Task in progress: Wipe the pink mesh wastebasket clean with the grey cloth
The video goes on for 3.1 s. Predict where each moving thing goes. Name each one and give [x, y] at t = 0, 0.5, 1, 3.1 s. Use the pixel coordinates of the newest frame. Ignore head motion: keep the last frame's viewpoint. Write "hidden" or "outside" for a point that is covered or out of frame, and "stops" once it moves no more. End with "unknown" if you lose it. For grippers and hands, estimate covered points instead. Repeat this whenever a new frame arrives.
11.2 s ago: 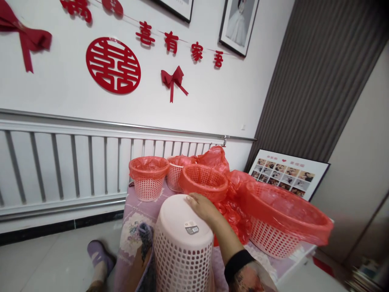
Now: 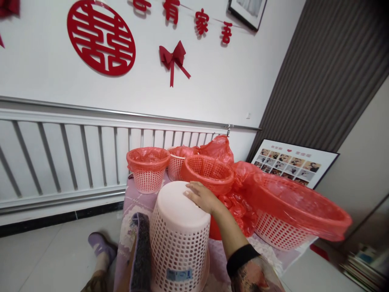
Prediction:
grey cloth: hidden hidden [162, 209] [173, 241]

